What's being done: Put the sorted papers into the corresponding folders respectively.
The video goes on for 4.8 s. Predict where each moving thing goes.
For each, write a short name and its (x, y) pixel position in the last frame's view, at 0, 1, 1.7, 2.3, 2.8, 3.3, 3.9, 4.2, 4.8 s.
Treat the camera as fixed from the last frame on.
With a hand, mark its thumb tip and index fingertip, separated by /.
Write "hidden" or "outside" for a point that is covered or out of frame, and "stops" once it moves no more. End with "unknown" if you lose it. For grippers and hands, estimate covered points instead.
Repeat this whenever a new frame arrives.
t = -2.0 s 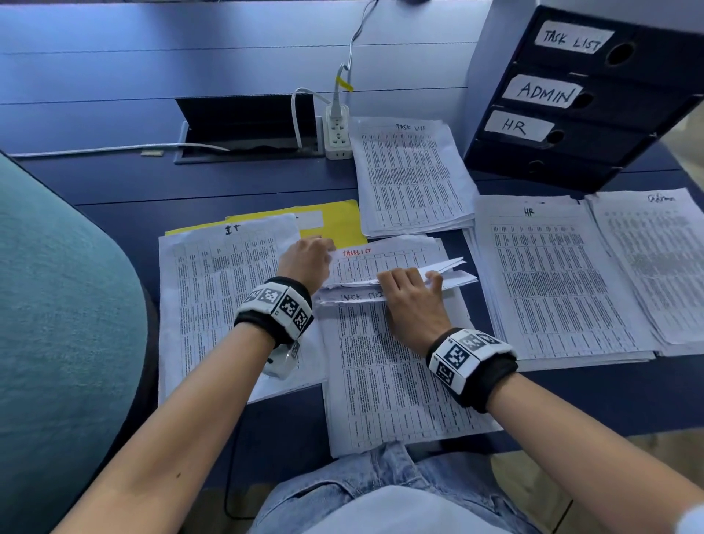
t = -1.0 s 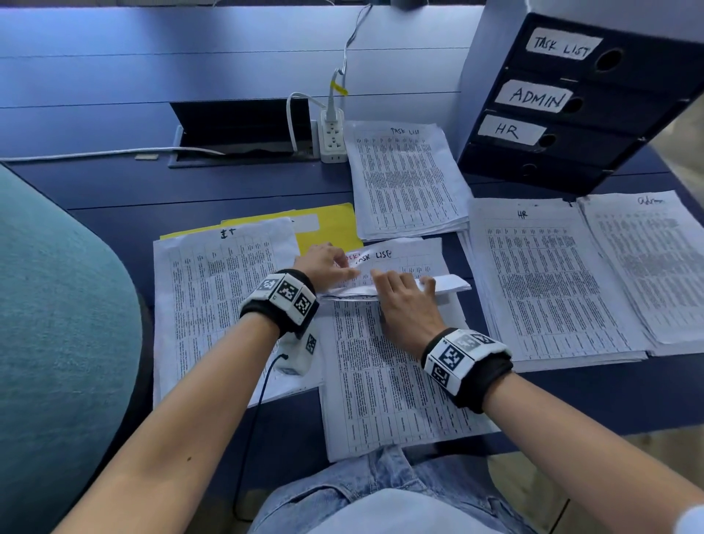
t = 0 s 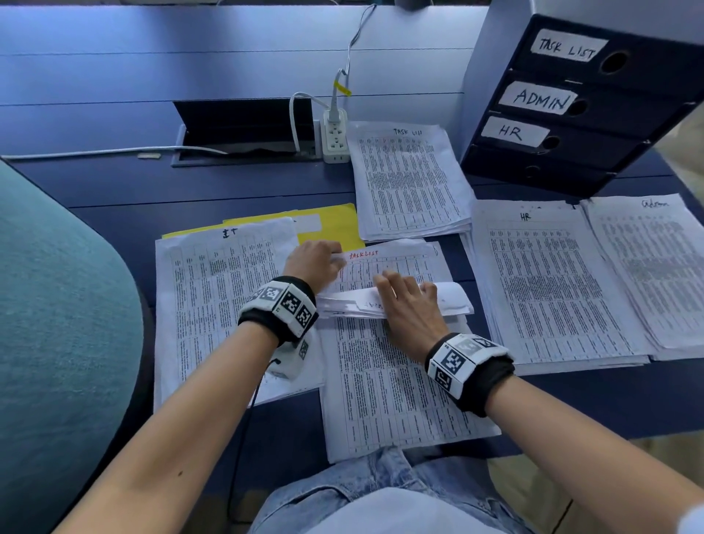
bundle of printed sheets headed TASKLIST in red: (394, 361) (395, 365) (397, 367) (399, 368) (421, 261) (443, 258) (413, 214) (397, 145) (431, 125)
left hand: (339, 255)/(337, 264) (341, 259)/(340, 260) (349, 261)/(341, 263) (350, 259)/(341, 259) (376, 213)/(365, 213) (369, 211)/(359, 188) (352, 258)/(346, 248) (340, 223)/(338, 234) (401, 194)/(403, 160)
right hand: (396, 321)/(375, 272) (385, 307)/(367, 259) (392, 333)/(373, 298) (399, 314)/(382, 289) (445, 163)/(469, 147) (490, 206)/(535, 189) (452, 265)/(465, 246) (451, 247)/(450, 244) (487, 182)/(477, 180)

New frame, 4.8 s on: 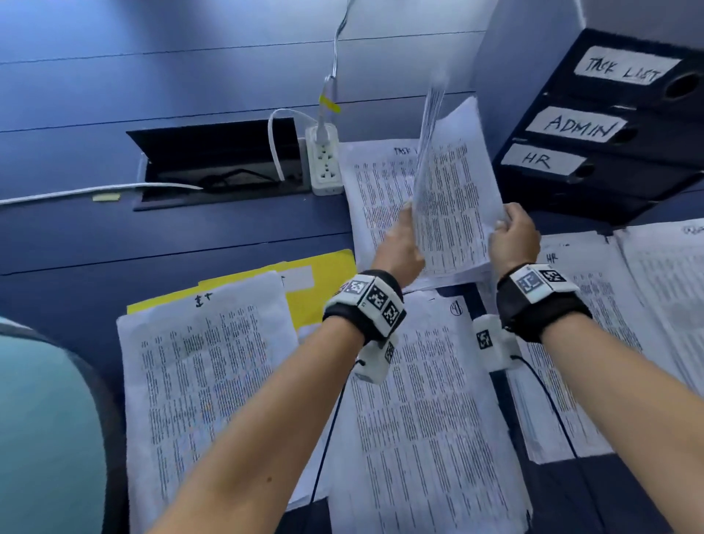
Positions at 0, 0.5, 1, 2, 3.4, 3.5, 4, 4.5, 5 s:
bundle of printed sheets headed TASKLIST in red: (451, 198) (412, 216) (417, 212) stops
printed sheet headed ADMIN in red with circled number: (424, 413) (424, 413) (424, 413) (417, 410) (423, 335) (432, 317) (611, 295) (685, 307) (692, 298)
left hand: (407, 246)/(408, 202) (377, 261)/(351, 237) (354, 331)/(353, 305) (350, 356)/(368, 327) (394, 334)/(395, 339) (397, 325)/(401, 321) (593, 318)/(593, 286) (671, 310)/(669, 283) (601, 281)/(599, 273)
right hand: (508, 223)/(496, 218) (486, 247)/(491, 229) (404, 336)/(400, 324) (390, 409)/(395, 313) (476, 316)/(539, 262) (496, 332)/(564, 289) outside outside (644, 317)/(642, 284)

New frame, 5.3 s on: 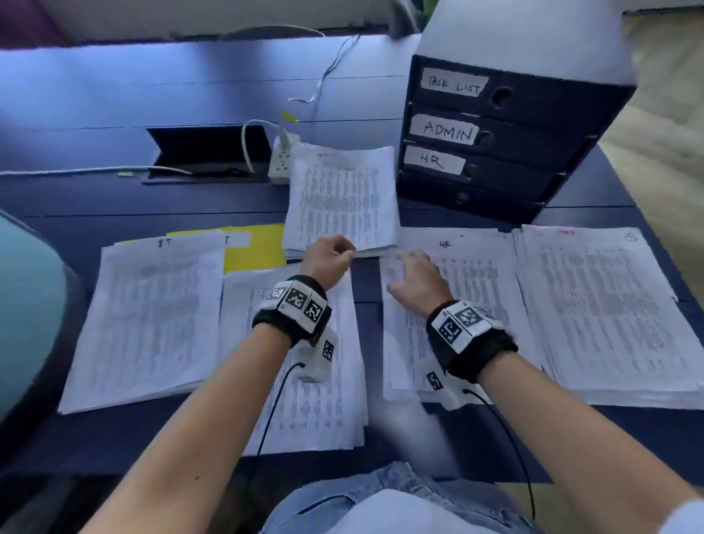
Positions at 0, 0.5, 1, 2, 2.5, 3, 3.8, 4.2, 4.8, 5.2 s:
printed sheet headed HR: (292, 363) (292, 363) (272, 362) (263, 365) (266, 372) (259, 284) (442, 305) (448, 309) stops
left hand: (350, 250)/(354, 250) (267, 306)/(261, 273) (260, 288)/(268, 277) (245, 279)/(236, 291) (240, 283)/(239, 289) (265, 257)/(268, 256) (395, 294)/(396, 275) (371, 286)/(371, 266) (263, 318)/(254, 272) (260, 308)/(257, 272)
right hand: (392, 282)/(395, 257) (283, 354)/(297, 306) (282, 355)/(295, 277) (275, 350)/(276, 268) (293, 320)/(288, 323) (321, 211)/(337, 207) (489, 299)/(509, 268) (433, 300)/(443, 290) (292, 335)/(298, 304) (288, 339)/(344, 283)

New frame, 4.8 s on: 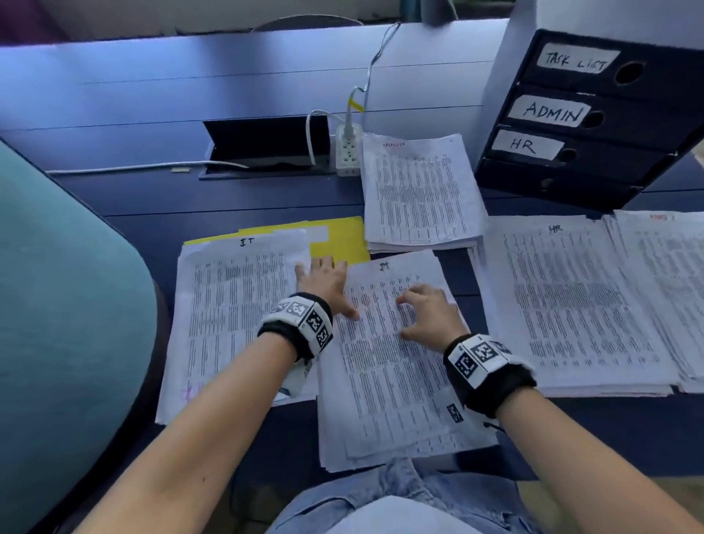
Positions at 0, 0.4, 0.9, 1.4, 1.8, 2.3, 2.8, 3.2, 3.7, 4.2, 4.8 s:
bundle of printed sheets headed IT: (396, 355) (390, 354) (394, 367) (401, 365) (398, 362) (401, 372) (399, 372) (402, 376) (382, 274) (292, 277) (253, 314)
left hand: (360, 315)/(342, 268) (355, 305)/(347, 267) (365, 301)/(368, 309) (354, 317)/(348, 271) (368, 284)/(352, 284) (366, 269)/(352, 268) (363, 275)/(360, 295) (350, 282)/(349, 268) (344, 246)/(345, 239) (241, 256)/(239, 248) (226, 303)/(184, 277)
right hand: (396, 332)/(395, 300) (392, 336)/(442, 276) (429, 315)/(463, 289) (424, 308)/(435, 263) (389, 303)/(381, 269) (394, 302)/(384, 298) (406, 339)/(397, 299) (387, 314)/(380, 300) (414, 197)/(435, 172) (358, 289)/(357, 284) (310, 316)/(315, 302)

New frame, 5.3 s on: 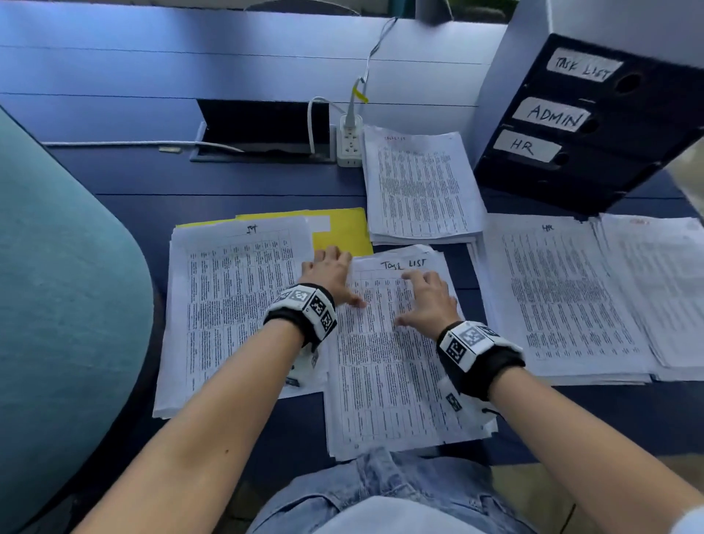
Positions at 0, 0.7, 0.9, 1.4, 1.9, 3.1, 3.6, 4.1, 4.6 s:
printed sheet headed Task List in black: (401, 347) (407, 349) (407, 348) (406, 368) (414, 258) (429, 181) (423, 180) stops
printed sheet marked Admin sideways in black: hidden hidden hidden (408, 385) (408, 385) (408, 385) (407, 362) (414, 368) (444, 277)
left hand: (366, 301)/(349, 259) (350, 270)/(355, 263) (356, 254)/(349, 262) (338, 264)/(353, 266) (403, 225)/(388, 233) (371, 233)/(374, 234) (387, 260)/(398, 261) (425, 273)/(406, 298) (446, 211)/(435, 227)
right hand: (394, 319)/(402, 274) (391, 320)/(392, 242) (392, 315)/(385, 245) (418, 331)/(401, 316) (441, 187)/(434, 172) (485, 207)/(506, 193) (427, 274)/(449, 251) (448, 309)/(452, 303) (536, 218)/(530, 226)

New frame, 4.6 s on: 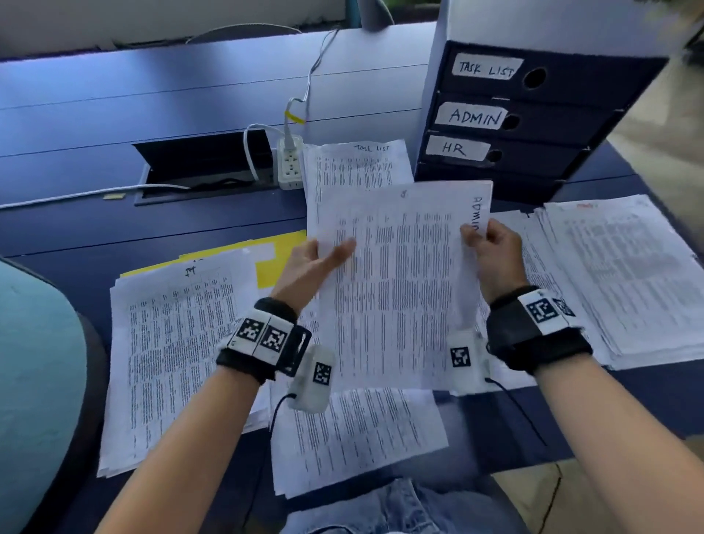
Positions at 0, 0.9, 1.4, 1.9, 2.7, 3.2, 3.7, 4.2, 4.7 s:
printed sheet marked Admin sideways in black: (401, 286) (598, 271) (617, 273) stops
printed sheet headed IT: (357, 429) (357, 429) (357, 429) (357, 429) (336, 384) (339, 391) (328, 378) (229, 283) (186, 356)
left hand: (355, 236)/(356, 249) (584, 251)/(592, 241) (531, 249)/(535, 247) (347, 271)/(349, 270) (302, 311)/(312, 280) (307, 307)/(301, 301) (298, 307)/(291, 303) (184, 272)/(185, 263) (175, 334)/(160, 314)
right hand: (461, 224)/(461, 232) (662, 266)/(656, 240) (584, 280)/(589, 255) (398, 285)/(393, 257) (338, 362)/(337, 276) (335, 362)/(329, 287) (368, 277)/(360, 275) (312, 278)/(311, 273) (263, 338)/(260, 345)

